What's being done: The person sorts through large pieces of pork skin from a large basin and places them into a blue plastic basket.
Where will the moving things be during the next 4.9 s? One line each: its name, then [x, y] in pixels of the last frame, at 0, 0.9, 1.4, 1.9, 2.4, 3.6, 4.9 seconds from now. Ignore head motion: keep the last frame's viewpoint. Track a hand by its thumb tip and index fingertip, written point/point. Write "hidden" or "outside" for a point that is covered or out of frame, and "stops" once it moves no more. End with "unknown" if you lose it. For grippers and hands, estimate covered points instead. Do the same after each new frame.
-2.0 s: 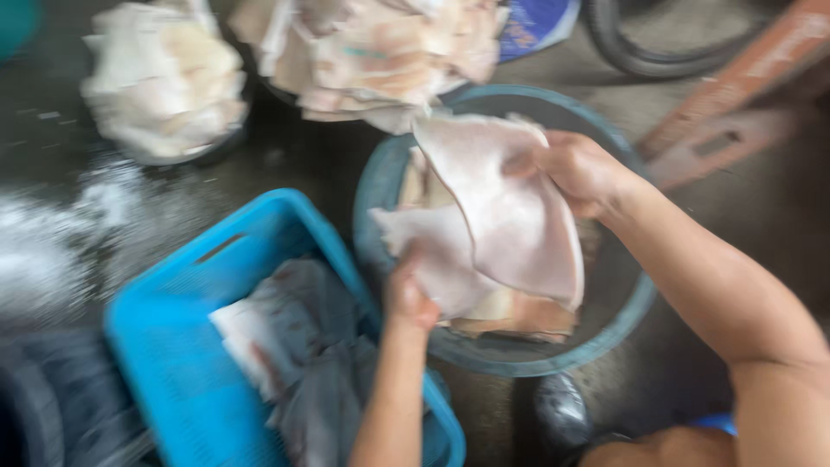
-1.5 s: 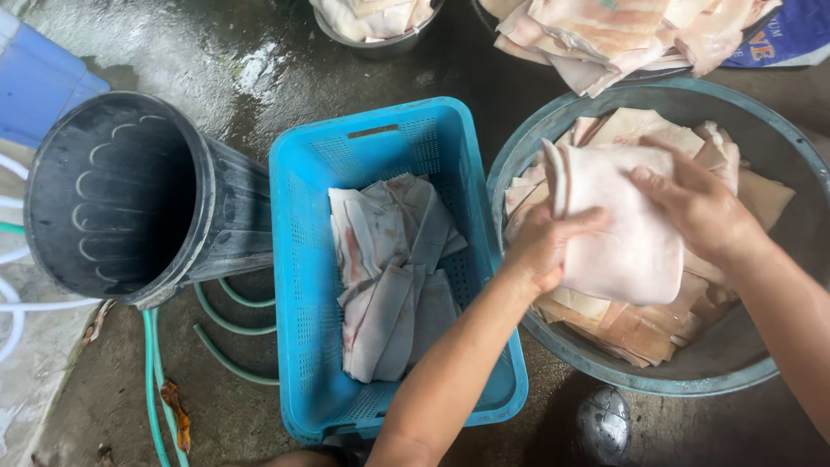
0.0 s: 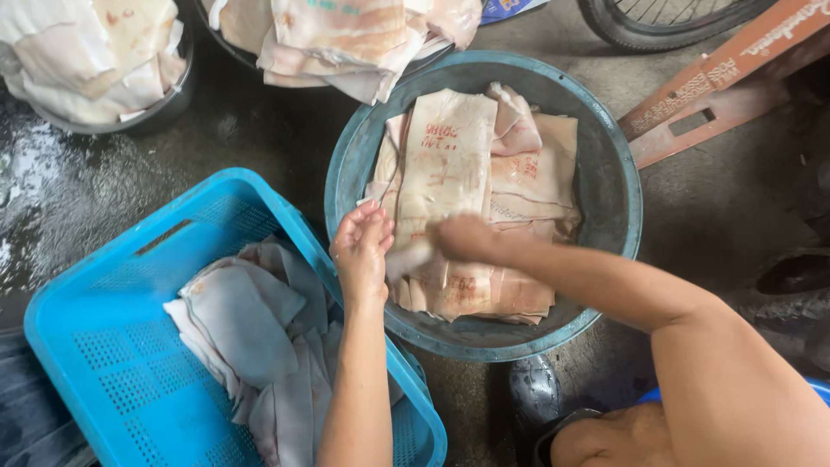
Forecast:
long stamped pork skin strip: [445, 175] [512, 128] [550, 131] [345, 242] [283, 341] [301, 297] [301, 297]
long stamped pork skin strip: hidden hidden hidden hidden [426, 191] [463, 223] [403, 179]
left hand: [379, 219]/[375, 210] [417, 195]/[441, 198] [404, 222]/[400, 221] [239, 443]/[216, 367] [312, 424]/[311, 402] [390, 224]/[369, 204] [388, 296]/[388, 271]
right hand: [444, 243]/[438, 233] [643, 6]/[642, 23] unknown

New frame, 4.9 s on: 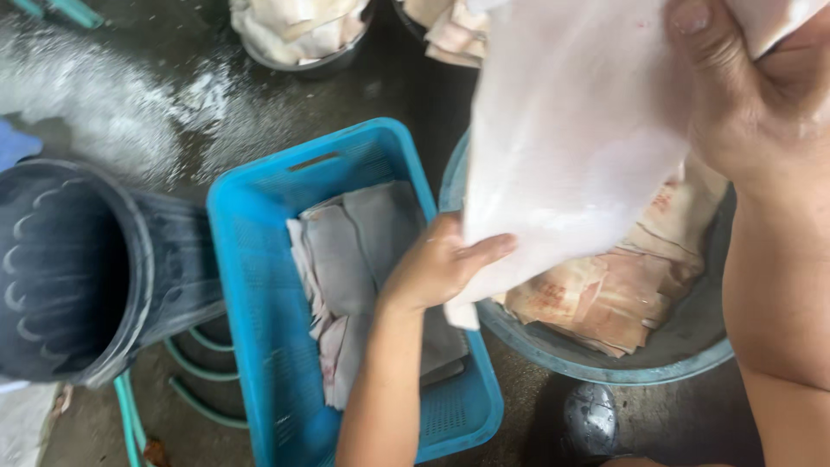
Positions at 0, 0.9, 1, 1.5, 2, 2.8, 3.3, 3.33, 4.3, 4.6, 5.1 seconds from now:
long stamped pork skin strip: [571, 143] [350, 270] [350, 270] [350, 270] [350, 270] [350, 270] [350, 270] [350, 270] hidden hidden hidden
long stamped pork skin strip: hidden [581, 187] [581, 187] [580, 200] [575, 174] [635, 148] [494, 196] [464, 200] [354, 268] stops
left hand: [513, 246]/[515, 228] [366, 281]/[353, 269] [408, 261]/[397, 248] [527, 210]/[527, 207] [540, 202]/[502, 166] [590, 236]/[586, 229] [451, 291]/[457, 268] [434, 293]/[441, 270] [386, 312]/[375, 299] [383, 335]/[370, 326] [386, 326]/[379, 325]
right hand: [682, 24]/[667, 23] [478, 213]/[463, 192] [546, 264]/[514, 226] [568, 301]/[546, 268] [598, 169]/[590, 165] [768, 25]/[747, 38] [518, 43]/[542, 46] [486, 53]/[510, 51] [357, 215]/[369, 205] [352, 213]/[363, 191] [343, 209]/[340, 189]

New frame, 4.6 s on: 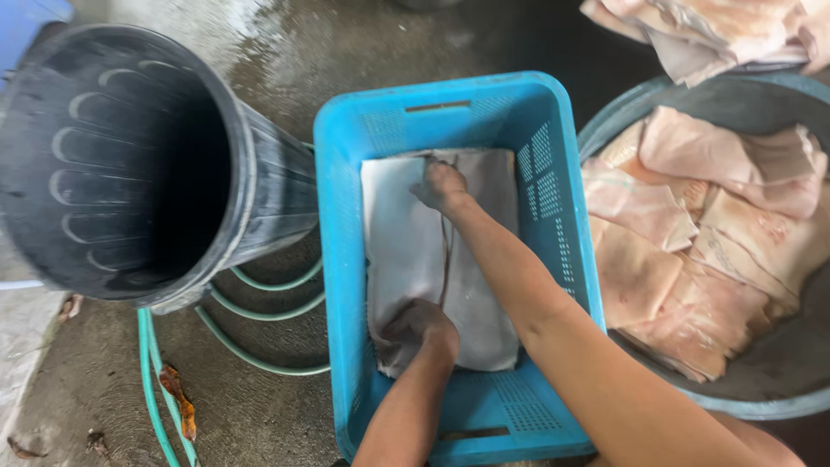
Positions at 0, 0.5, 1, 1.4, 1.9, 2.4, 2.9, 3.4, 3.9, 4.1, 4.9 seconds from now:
long stamped pork skin strip: [406, 246] [417, 256] [494, 258] [490, 244] stops
folded pink pork skin piece: [787, 169] [787, 169] [787, 169] [790, 168] [802, 169] [732, 232] [552, 215] [428, 236] stops
tan pork skin piece: [632, 272] [632, 272] [632, 272] [632, 272] [632, 272] [635, 280] [639, 289] [643, 297] [612, 289] [664, 296] [675, 248]
left hand: [431, 333]/[415, 320] [446, 328]/[434, 325] [554, 351]/[536, 356] [642, 276]/[635, 299] [639, 259]/[650, 270] [750, 258]/[689, 202] [588, 246]/[550, 153] [501, 221]/[493, 200] [697, 248]/[687, 216] [749, 297]/[717, 239] [697, 256]/[690, 244]
right hand: [414, 191]/[429, 169] [435, 193]/[434, 167] [630, 155]/[611, 138] [717, 167]/[727, 153] outside/[829, 156] [791, 240]/[755, 219] [645, 238]/[627, 197] [676, 271]/[655, 250] [647, 288]/[638, 281] [700, 281]/[681, 269] [657, 307]/[646, 301]

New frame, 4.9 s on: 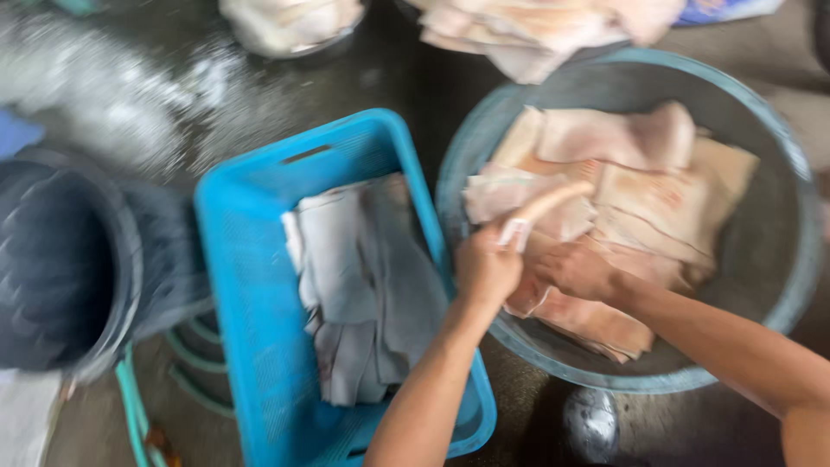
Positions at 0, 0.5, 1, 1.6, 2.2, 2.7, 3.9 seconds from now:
tan pork skin piece: [538, 214] [560, 193] [499, 194] [452, 176] hidden hidden hidden
white pork skin piece with red blotch: [558, 292] [571, 274] [562, 213] [538, 191] [372, 335] stops
left hand: [520, 221]/[517, 211] [536, 225]/[545, 225] [549, 213]/[552, 191] [484, 208]/[446, 129] [301, 300]/[292, 292] [492, 169]/[496, 160] [516, 184]/[516, 175]
right hand: [553, 272]/[543, 268] [562, 245]/[564, 234] [601, 169]/[590, 120] [568, 197]/[547, 163] [422, 339]/[406, 277] [530, 233]/[519, 204] [552, 232]/[542, 208]

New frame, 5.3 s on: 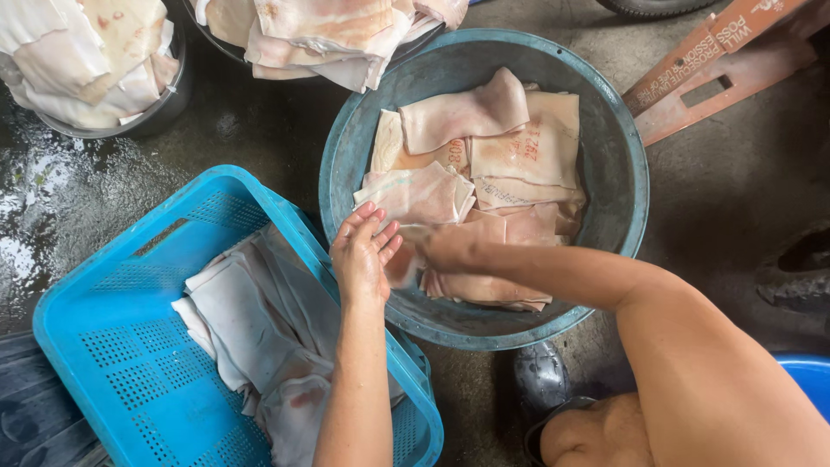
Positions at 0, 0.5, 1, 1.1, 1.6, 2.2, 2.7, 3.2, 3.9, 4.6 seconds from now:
reddish-stained pork skin piece: [421, 256] [426, 185] [383, 199] [376, 195] [354, 197] [394, 208] hidden hidden hidden hidden
broad pinkish pork skin piece: [506, 240] [506, 240] [495, 252] [490, 256] [538, 207] [478, 196] [478, 214] [292, 291] [307, 372] [307, 372]
left hand: [374, 218]/[372, 206] [412, 220]/[414, 190] [393, 211]/[390, 206] [389, 212]/[386, 202] [366, 206]/[365, 190] [424, 228]/[437, 200] [424, 217]/[422, 186] [216, 325]/[216, 275] [283, 307]/[293, 299] [358, 204]/[355, 195]
right hand: [427, 255]/[433, 242] [464, 182]/[450, 180] [454, 298]/[451, 268] [449, 296]/[449, 270] [533, 196]/[525, 196] [491, 141]/[488, 144] [508, 137]/[462, 155] [333, 298]/[315, 237] [336, 313]/[310, 307] [416, 171]/[413, 166]

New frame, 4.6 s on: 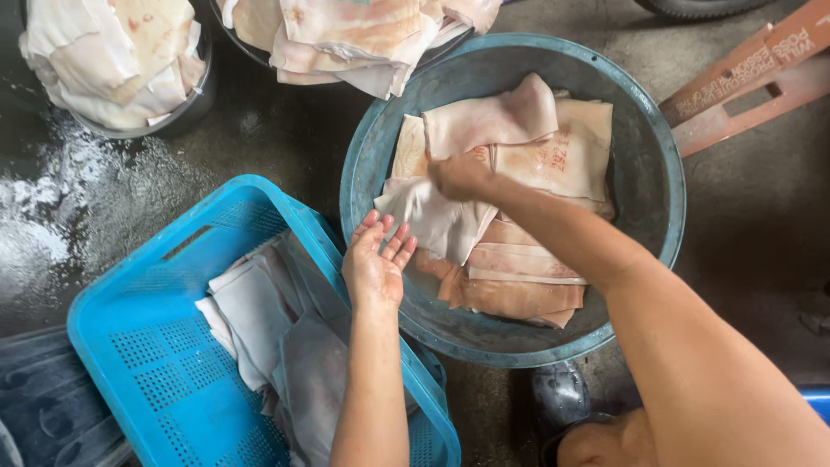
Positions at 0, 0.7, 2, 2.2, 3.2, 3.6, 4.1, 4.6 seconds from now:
small pork skin piece with green mark: [434, 214] [424, 251] [348, 209] [363, 216] hidden hidden hidden hidden
pale pork skin piece with brown patches: hidden hidden [442, 181] [479, 164] [522, 174] [296, 233] [256, 291] [256, 291]
curled pink pork skin strip: [490, 118] [490, 118] [490, 118] [490, 118] [490, 118] [490, 118] [490, 118] [493, 96]
left hand: [379, 226]/[376, 214] [402, 215]/[417, 201] [341, 210]/[330, 192] [345, 212]/[343, 195] [473, 203]/[477, 179] [228, 281]/[230, 243] [266, 276]/[260, 260] [395, 172]/[389, 160]
right hand: [441, 186]/[438, 179] [427, 238]/[427, 234] [457, 178]/[453, 168] [505, 133]/[484, 126] [556, 149]/[516, 126] [326, 209]/[333, 170] [296, 276]/[273, 268] [449, 124]/[445, 97]

